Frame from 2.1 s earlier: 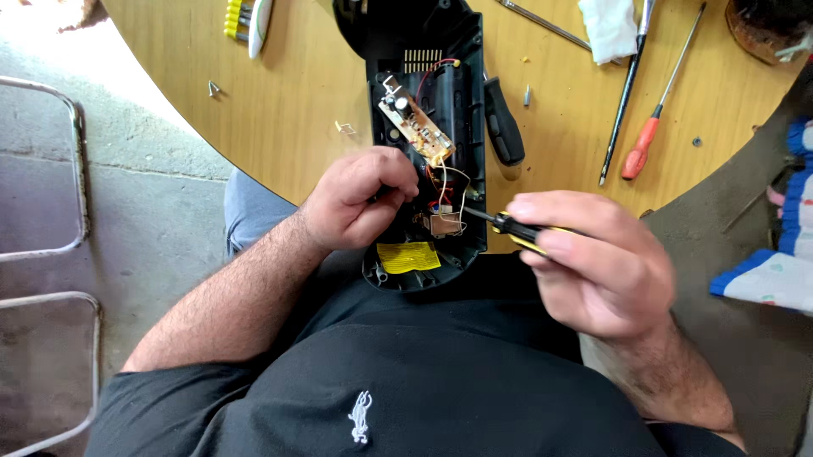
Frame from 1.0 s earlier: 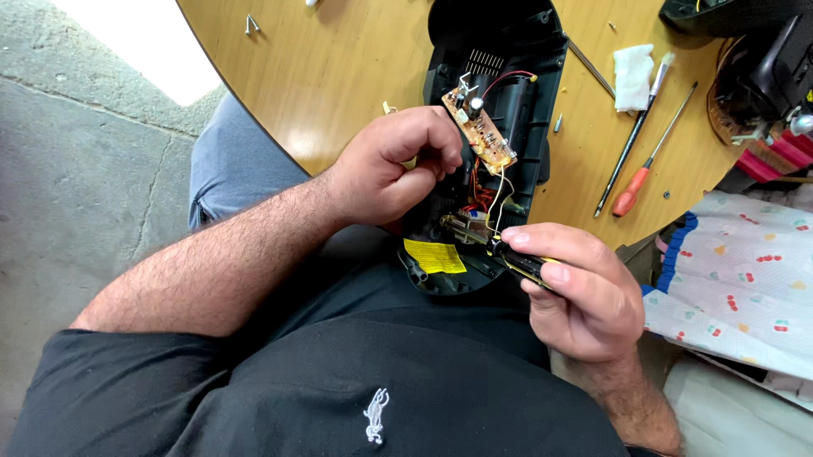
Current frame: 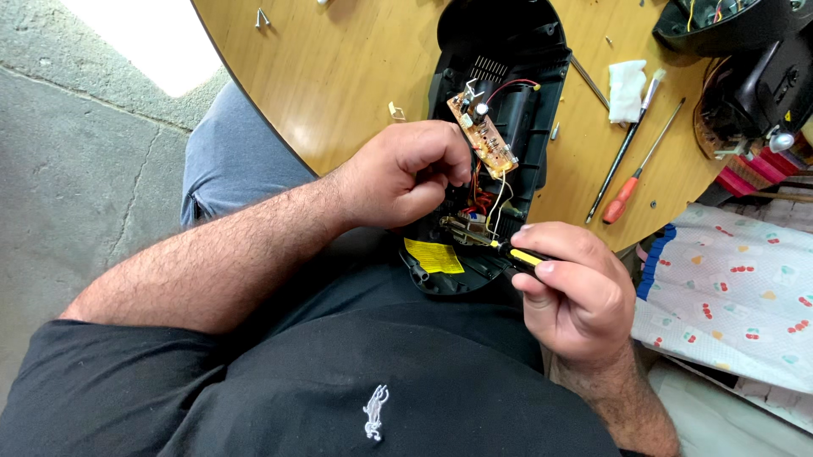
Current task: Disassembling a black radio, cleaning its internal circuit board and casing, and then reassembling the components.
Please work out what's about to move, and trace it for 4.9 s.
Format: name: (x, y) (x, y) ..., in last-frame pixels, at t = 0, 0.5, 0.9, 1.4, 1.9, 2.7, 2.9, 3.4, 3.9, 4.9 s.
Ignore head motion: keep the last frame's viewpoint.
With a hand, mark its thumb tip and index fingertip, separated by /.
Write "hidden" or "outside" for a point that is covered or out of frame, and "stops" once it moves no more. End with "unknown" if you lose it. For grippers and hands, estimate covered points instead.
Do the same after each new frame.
yellow and black screwdriver: (511, 251) (514, 248) (516, 251) (522, 255) (704, 288) (704, 163) (683, 168) (672, 157) stops
small cream plastic piece: (396, 112) (396, 112) (396, 112) (396, 112) (396, 112) (396, 112) (396, 112) (396, 112) (391, 114) (381, 119)
left hand: (442, 171)/(459, 179) (441, 171)/(461, 182) (443, 171)/(462, 185) (444, 174)/(464, 186) (452, 180)/(477, 191) (477, 195)/(479, 200) (478, 193)/(479, 197) (483, 191)/(481, 190) (484, 161)/(476, 147) (409, 138)/(416, 113)
right hand: (515, 283)/(539, 267) (512, 272)/(548, 260) (512, 271)/(546, 259) (525, 285)/(535, 266) (704, 324)/(759, 325) (683, 181)/(711, 193) (658, 192)/(679, 192) (666, 212)/(673, 210) (554, 294)/(564, 271) (507, 283)/(518, 272)

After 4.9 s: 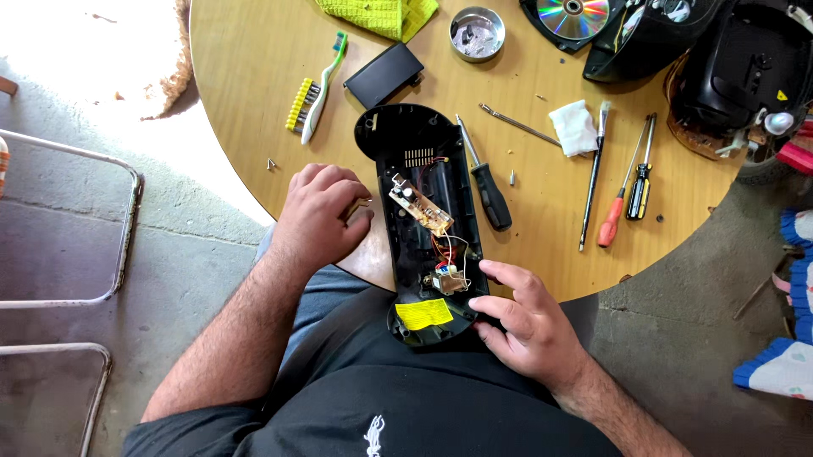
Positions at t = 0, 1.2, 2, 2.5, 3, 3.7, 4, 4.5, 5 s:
small circuit board: (420, 207) (420, 207) (428, 213) (436, 212) (448, 202) (450, 207) (449, 210) (438, 209) (418, 209)
small cream plastic piece: (360, 207) (273, 81) stops
left hand: (364, 215)/(367, 197) (332, 137)/(333, 135) (407, 196)/(433, 187) (418, 199)/(451, 176) (436, 211)/(428, 182) (436, 229)/(432, 214) (436, 232)/(431, 213) (427, 231)/(426, 217) (432, 252)/(428, 220)
right hand: (476, 318)/(475, 304) (473, 320)/(475, 302) (474, 324)/(476, 296) (465, 335)/(478, 292) (458, 307)/(467, 262) (449, 242)/(446, 222) (448, 241)/(445, 225) (438, 242)/(436, 228) (433, 254)/(418, 241)

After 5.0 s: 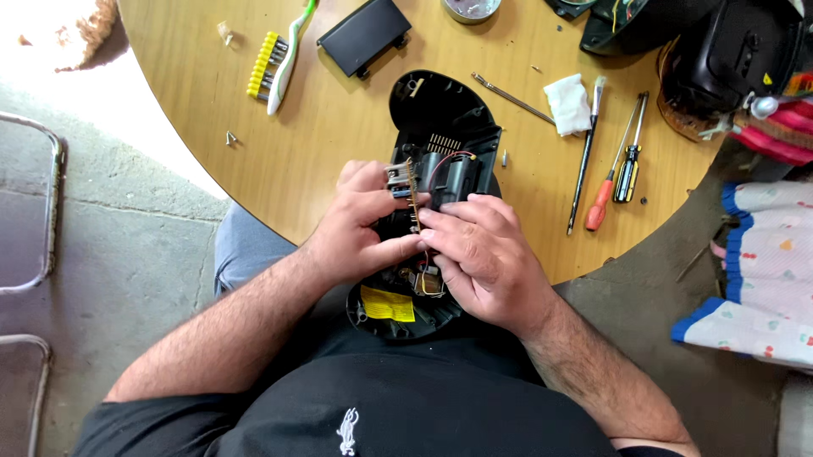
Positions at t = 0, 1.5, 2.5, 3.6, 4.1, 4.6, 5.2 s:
long black paintbrush: (584, 155) (588, 155) (714, 259) (522, 232) (540, 239) (553, 268) (545, 268)
left hand: (430, 248)/(424, 211) (414, 247)/(401, 240) (410, 233)/(401, 237) (413, 239)/(398, 241) (412, 239)/(384, 243) (409, 238)/(400, 237) (412, 238)/(407, 235)
right hand: (432, 252)/(417, 239) (604, 165)/(607, 144) (702, 262)/(679, 237) (488, 239)/(474, 227) (510, 255)/(483, 235) (520, 280)/(497, 260) (534, 289)/(508, 269)

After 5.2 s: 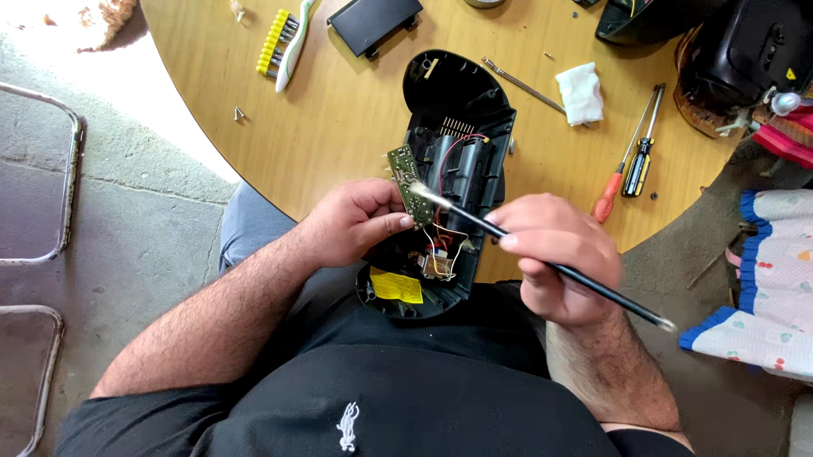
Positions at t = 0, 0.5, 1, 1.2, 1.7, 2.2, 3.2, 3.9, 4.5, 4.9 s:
small circuit board: (410, 184) (428, 180) (456, 177) (464, 181) (456, 182) stops
long black paintbrush: (540, 255) (576, 244) (593, 269) (596, 274) (591, 277) (561, 256) (608, 245) (623, 212) (623, 201) (609, 222)
left hand: (411, 222)/(406, 219) (431, 217)/(422, 189) (465, 220)/(439, 176) (467, 240)/(456, 153) (454, 234)/(451, 151) (452, 238)/(449, 162) (451, 240)/(449, 162) (450, 236)/(450, 148) (451, 234)/(452, 155) (450, 230)/(450, 157)
right hand: (523, 269)/(500, 250) (586, 286)/(562, 249) (576, 288)/(577, 268) (551, 260)/(574, 259) (541, 281)/(531, 247) (508, 248)/(503, 231) (540, 233)/(533, 228) (584, 211)/(561, 202) (593, 210)/(565, 192) (576, 221)/(553, 203)

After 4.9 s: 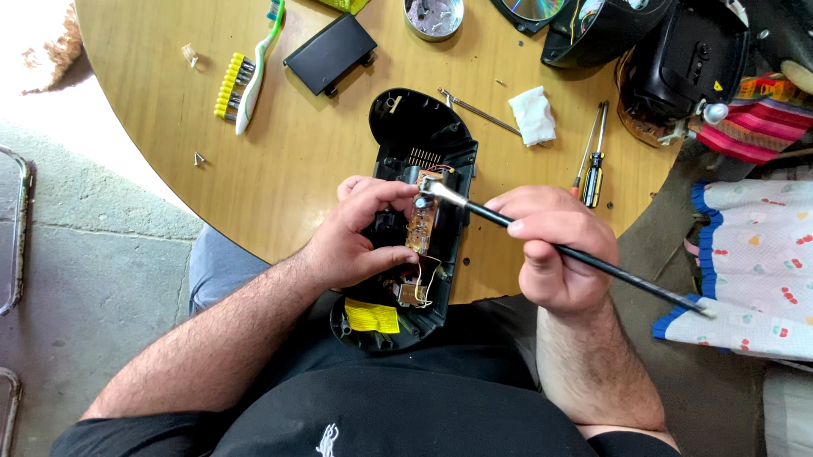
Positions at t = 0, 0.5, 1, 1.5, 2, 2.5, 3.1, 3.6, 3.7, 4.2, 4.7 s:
small circuit board: (423, 213) (422, 213) (425, 213) (422, 212) (419, 213) (419, 207) (413, 214) (411, 214) (410, 214) (412, 212) (403, 220)
long black paintbrush: (565, 249) (577, 239) (530, 376) (544, 436) (531, 439) (613, 277) (408, 146) (406, 166) (430, 145) (545, 89) (445, 150)
left hand: (420, 259)/(414, 189) (421, 262)/(415, 191) (419, 260)/(417, 192) (418, 261)/(412, 188) (420, 267)/(411, 192) (417, 252)/(404, 172) (414, 258)/(400, 172) (415, 259)/(403, 175) (415, 259)/(403, 175) (411, 253)/(401, 182) (392, 192)/(402, 168)
right hand: (534, 252)/(513, 231) (539, 233)/(519, 220) (598, 421)/(589, 396) outside/(603, 435) outside/(576, 453) (570, 276)/(558, 248) (377, 170)/(387, 160) (373, 174)/(385, 169) (376, 174)/(390, 174) (506, 154)/(487, 152) (401, 192)/(416, 191)

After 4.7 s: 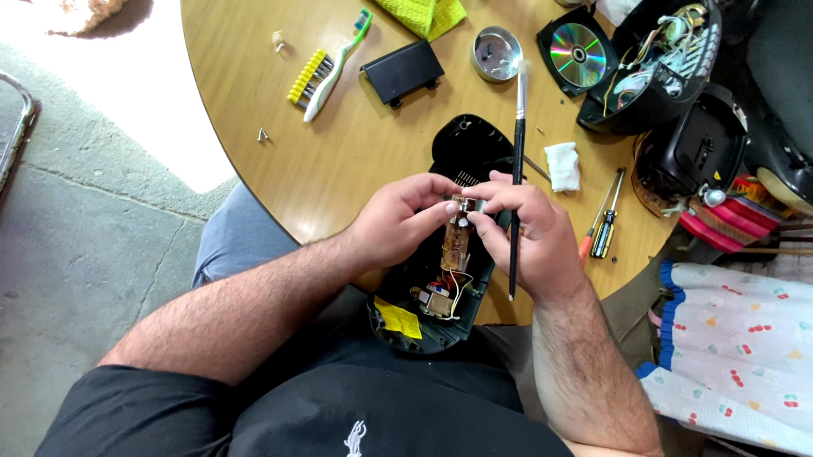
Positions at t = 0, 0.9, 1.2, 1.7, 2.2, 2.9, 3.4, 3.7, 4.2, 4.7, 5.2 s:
long black paintbrush: (517, 180) (511, 184) (517, 183) (565, 181) (530, 294) (518, 257) (534, 117) (470, 111) (459, 135) (689, 336) (611, 303)
left hand: (450, 208)/(461, 189) (455, 211)/(470, 197) (452, 214)/(473, 195) (451, 273)/(460, 184) (456, 269)/(456, 183) (455, 270)/(452, 182) (457, 270)/(454, 183) (457, 270)/(453, 182) (454, 270)/(456, 186) (453, 269)/(459, 191) (443, 265)/(447, 185)
right hand: (465, 209)/(483, 210) (459, 212)/(476, 222) (461, 212)/(481, 223) (525, 207)/(528, 190) (485, 276)/(491, 256) (479, 252)/(484, 225) (498, 123)/(497, 147) (445, 132)/(458, 136) (431, 160)/(444, 158) (691, 353)/(677, 326) (595, 313)/(595, 297)

